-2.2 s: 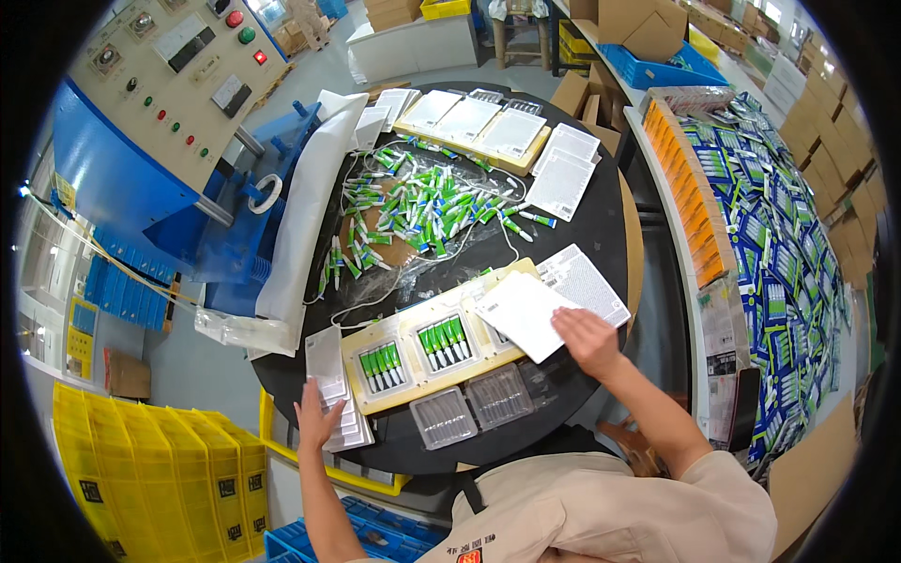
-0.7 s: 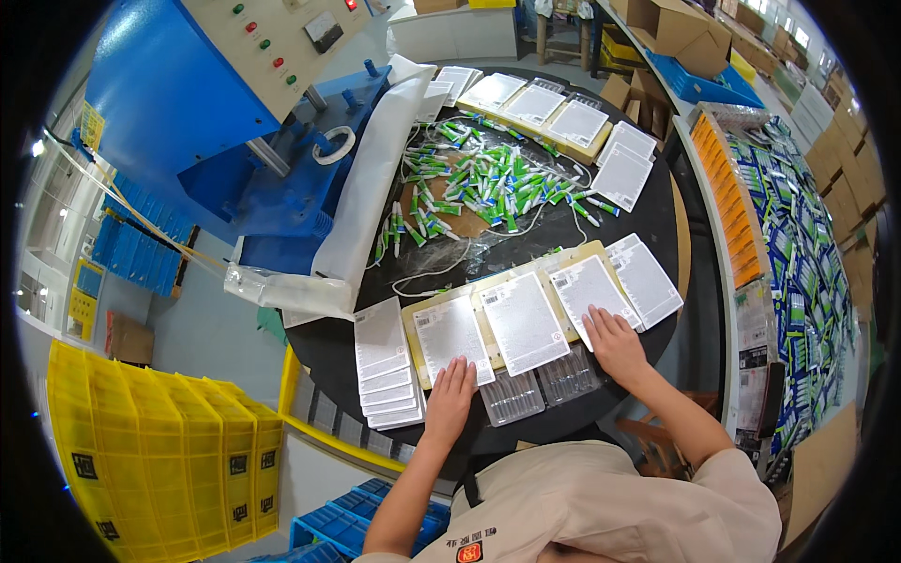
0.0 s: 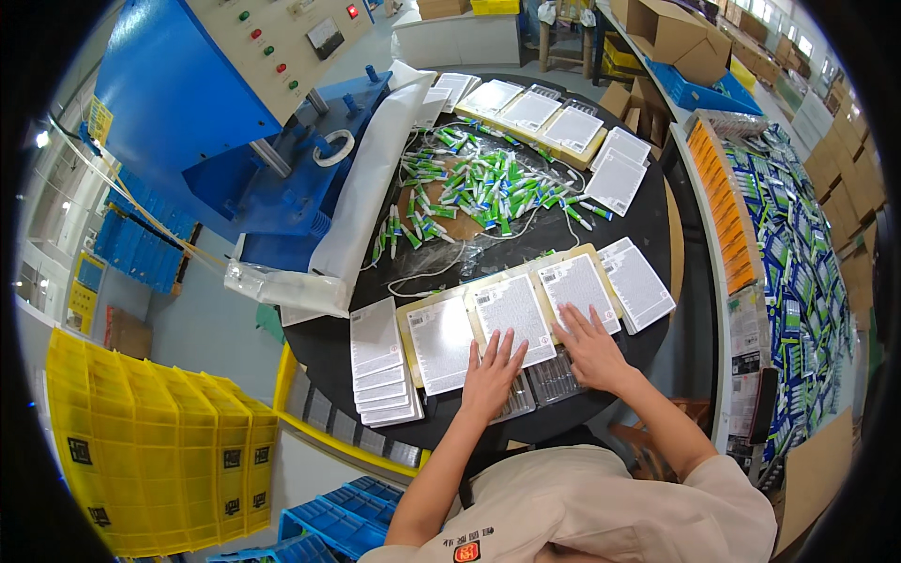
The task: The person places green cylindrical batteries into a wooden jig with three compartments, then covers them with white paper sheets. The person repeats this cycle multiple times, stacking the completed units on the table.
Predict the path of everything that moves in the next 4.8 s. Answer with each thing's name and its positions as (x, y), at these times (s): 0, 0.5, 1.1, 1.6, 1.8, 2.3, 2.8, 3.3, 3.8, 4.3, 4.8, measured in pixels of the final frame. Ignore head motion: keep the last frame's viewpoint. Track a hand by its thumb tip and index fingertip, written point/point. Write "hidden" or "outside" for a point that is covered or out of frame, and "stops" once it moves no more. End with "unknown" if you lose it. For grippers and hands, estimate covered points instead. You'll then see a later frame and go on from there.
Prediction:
white printed backing card: (512, 321) (509, 321) (542, 322) (542, 322) (542, 322) (542, 322) (542, 322) hidden hidden hidden hidden
sealed blister pack: (573, 128) (573, 128) (573, 128) (573, 128) (573, 128) (573, 128) (586, 269) (534, 306) (572, 286) (766, 251) hidden
sealed blister pack: (531, 111) (531, 111) (531, 111) (531, 111) (531, 111) (531, 111) (531, 111) (520, 309) (571, 284) (765, 246) hidden
sealed blister pack: (490, 97) (490, 97) (490, 97) (490, 97) (490, 97) (490, 97) (490, 97) (490, 97) (572, 282) (762, 241) hidden
clear plastic blister tray: hidden hidden hidden hidden hidden hidden hidden (556, 395) (556, 395) (523, 389) (514, 396)
left hand: (519, 372)/(525, 340) (482, 387)/(471, 345) (484, 377)/(467, 339) (534, 383)/(532, 346) (531, 380)/(527, 345) (387, 432)/(395, 417) (410, 456)/(430, 439) (339, 403)/(350, 392) (360, 400)/(355, 395) (497, 430)/(491, 420) (490, 421)/(490, 419)
right hand: (573, 355)/(556, 321) (481, 343)/(481, 303) (564, 321)/(566, 285) (609, 272)/(619, 242) (662, 246)/(674, 237) (656, 307)/(651, 310) (623, 294)/(602, 276) (551, 350)/(533, 329) (591, 331)/(577, 309) (743, 284)/(740, 269) (556, 403)/(551, 391)

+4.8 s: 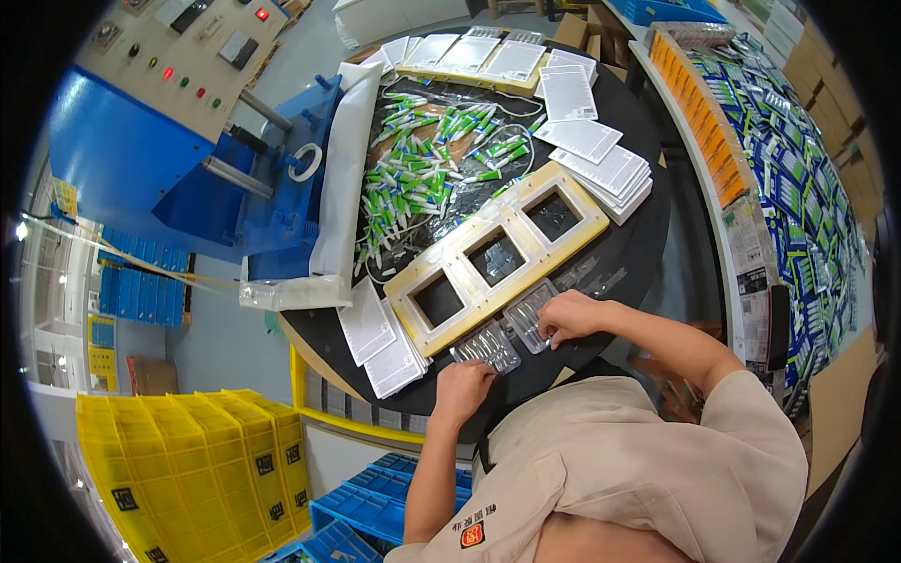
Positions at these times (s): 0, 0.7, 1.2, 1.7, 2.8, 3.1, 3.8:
clear plastic blister tray: (486, 350) (431, 303) (412, 301) (431, 298) stops
clear plastic blister tray: hidden (482, 358) (493, 258) stops
clear plastic blister tray: (536, 315) (540, 315) (540, 315) (540, 315) (551, 215) stops
left hand: (489, 377)/(490, 375) (445, 326)/(440, 318) (428, 319)/(425, 314) (471, 317)/(455, 299) (469, 304)/(444, 287) (461, 297)/(442, 290) (416, 216)/(404, 221)
right hand: (556, 348)/(548, 336) (508, 381)/(504, 373) (517, 276)/(515, 276) (514, 282)/(514, 271) (567, 241)/(563, 230) (555, 217)/(550, 205) (464, 242)/(459, 235)

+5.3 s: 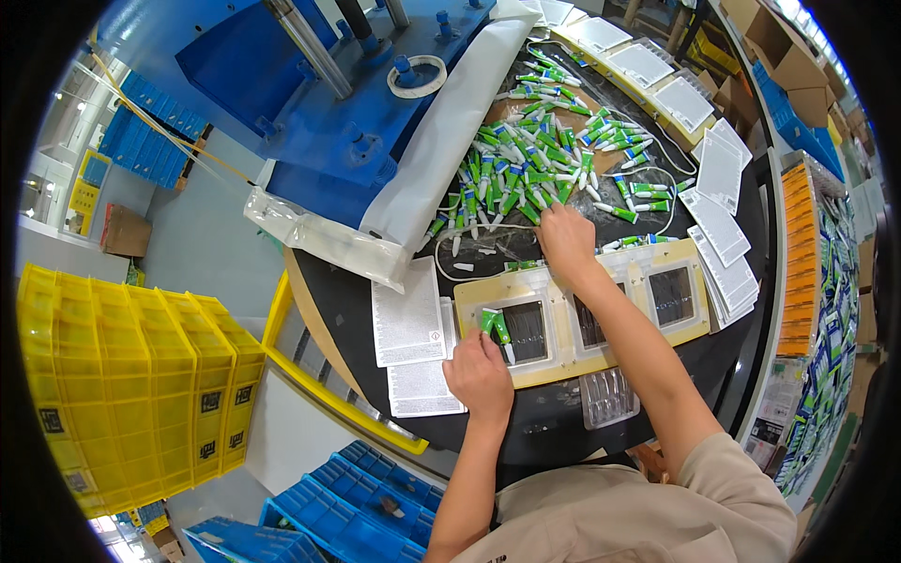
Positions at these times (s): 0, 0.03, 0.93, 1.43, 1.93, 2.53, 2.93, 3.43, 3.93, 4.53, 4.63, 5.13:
green and white tube: hidden hidden (580, 253) (560, 286) (527, 329) stops
green and white tube: hidden hidden hidden (548, 199) (538, 328) stops
green and white tube: hidden hidden hidden hidden hidden (608, 271) (589, 311) stops
green and white tube: hidden hidden hidden hidden hidden hidden hidden (601, 210) (589, 317) (587, 310) stops
green and white tube: hidden hidden hidden hidden hidden hidden hidden (579, 248) (573, 245) (609, 333) (607, 330) (595, 314)
green and white tube: hidden hidden hidden hidden hidden hidden hidden hidden (637, 242) (636, 238) (639, 285) (615, 309)
left hand: (486, 336)/(476, 329) (489, 336)/(479, 330) (506, 342)/(504, 319) (538, 225)/(545, 215) (538, 362)/(550, 346) (546, 369)/(540, 340) (540, 366)/(536, 337) (576, 250)/(577, 236) (551, 242)/(556, 236) (593, 340)/(606, 322) (590, 344)/(606, 321) (584, 363)/(598, 334)
right hand: (539, 227)/(548, 222) (541, 228)/(549, 223) (568, 268)/(573, 263) (571, 308)/(564, 292) (568, 245)/(566, 233) (615, 281)/(613, 263) (588, 328)/(591, 313) (608, 218)/(614, 208) (602, 325)/(597, 305) (651, 254)/(654, 245) (652, 300)/(655, 287) (626, 344)/(624, 323)

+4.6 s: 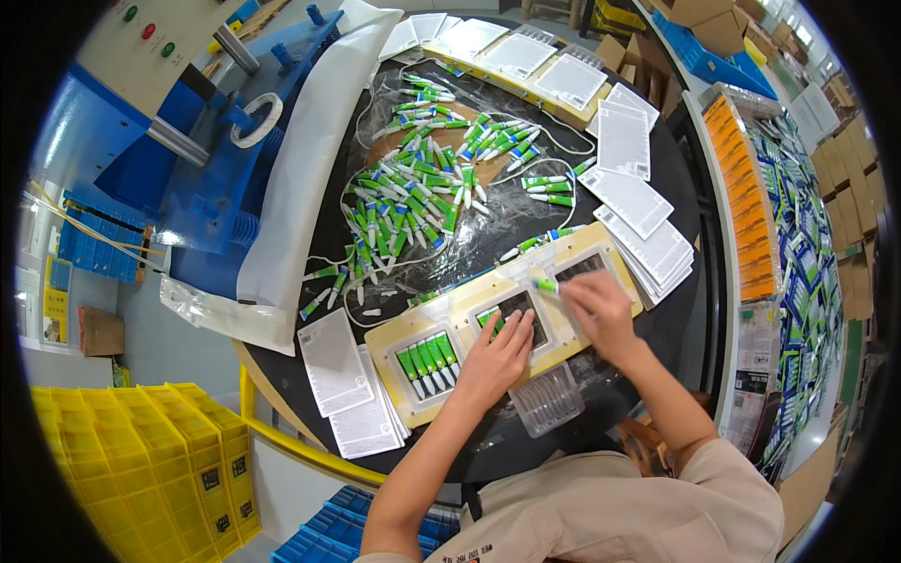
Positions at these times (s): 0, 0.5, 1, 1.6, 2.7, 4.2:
green and white tube: (528, 338) (512, 325) (523, 335) (510, 319) stops
green and white tube: (548, 286) (530, 316) (533, 309) (520, 314) stops
green and white tube: hidden hidden hidden hidden (534, 205) (529, 319)
left hand: (518, 355)/(528, 328) (516, 374)/(522, 343) (530, 366)/(538, 350) (526, 343)/(523, 323) (541, 360)/(529, 327) (489, 271)/(486, 260)
right hand: (567, 297)/(565, 284) (552, 346)/(542, 327) (556, 340)/(546, 318) (545, 345)/(540, 331) (535, 229)/(526, 214) (572, 298)/(576, 291)

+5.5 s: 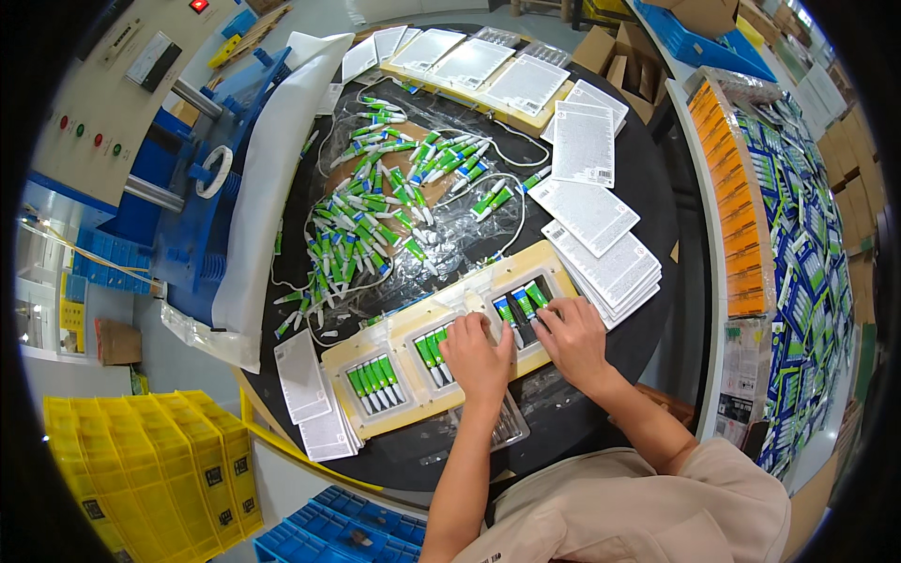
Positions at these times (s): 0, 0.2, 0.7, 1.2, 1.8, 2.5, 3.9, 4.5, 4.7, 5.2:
green and white tube: hidden hidden hidden hidden hidden hidden (525, 255) (529, 312) stops
green and white tube: hidden hidden hidden hidden hidden hidden (431, 259) (517, 346) (538, 308) (540, 290)
left hand: (508, 323)/(488, 325) (513, 319)/(489, 322) (496, 331)/(486, 314) (516, 369)/(505, 325) (524, 374)/(520, 330) (521, 376)/(518, 331) (427, 274)/(426, 262) (518, 355)/(518, 334) (547, 343)/(554, 322) (531, 355)/(533, 337)
right hand: (537, 328)/(542, 312) (530, 330)/(542, 316) (549, 325)/(545, 312) (541, 341)/(533, 326) (536, 332)/(524, 316) (526, 332)/(531, 317) (536, 281)/(523, 271) (554, 312)/(552, 295) (562, 333)/(555, 305) (559, 317)/(558, 303)

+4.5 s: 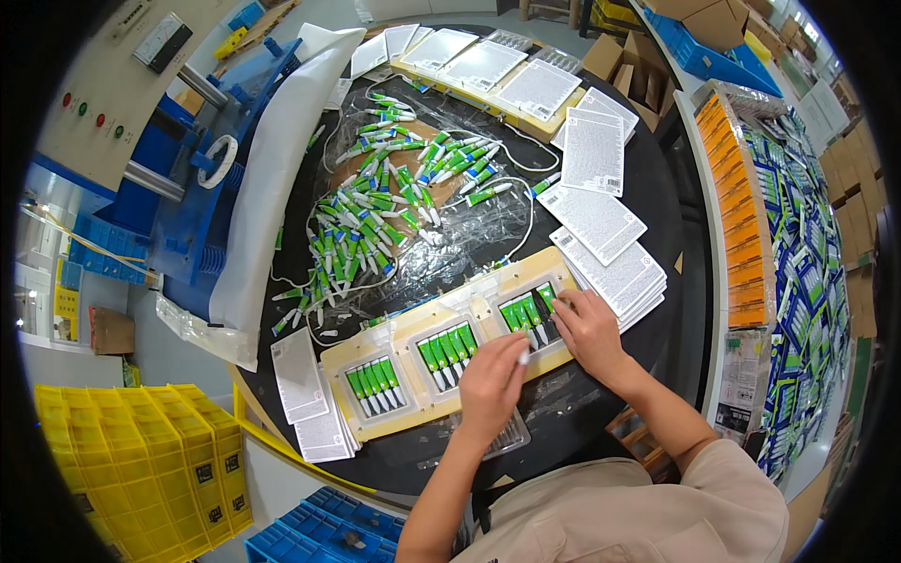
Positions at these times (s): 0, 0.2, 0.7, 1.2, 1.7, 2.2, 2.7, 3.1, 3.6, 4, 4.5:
green and white tube: (524, 352) (545, 314) (547, 296) (546, 316) (546, 316) (546, 316) (546, 316) (546, 316) hidden hidden hidden
white printed card: (593, 221) (593, 221) (593, 221) (593, 221) (585, 220) (665, 170) hidden hidden hidden hidden hidden
white printed backing card: (298, 376) (298, 376) (298, 376) (298, 376) (299, 366) (300, 367) (306, 373) (291, 371) (377, 378) stops
white printed backing card: hidden hidden hidden hidden (631, 287) (631, 287) (611, 250) (625, 260) (466, 350) (466, 389) (470, 367)
white printed backing card: hidden hidden hidden hidden hidden hidden hidden (619, 253) (480, 336) (504, 344) (542, 316)
left hand: (523, 360)/(525, 339) (552, 350)/(560, 329) (535, 361)/(538, 343) (519, 387)/(515, 365) (329, 394)/(294, 358) (329, 411)/(297, 359) (333, 411)/(310, 376) (301, 403)/(295, 380) (403, 412)/(392, 386) (426, 419)/(408, 388) (499, 413)/(483, 371)
right hand: (559, 318)/(558, 302) (567, 339)/(561, 312) (564, 323)/(564, 310) (602, 280)/(592, 263) (612, 249)/(597, 230) (671, 208)/(654, 177) (631, 300)/(628, 282) (644, 290)/(643, 282) (524, 380)/(514, 367) (544, 388)/(540, 377) (565, 377)/(568, 359)

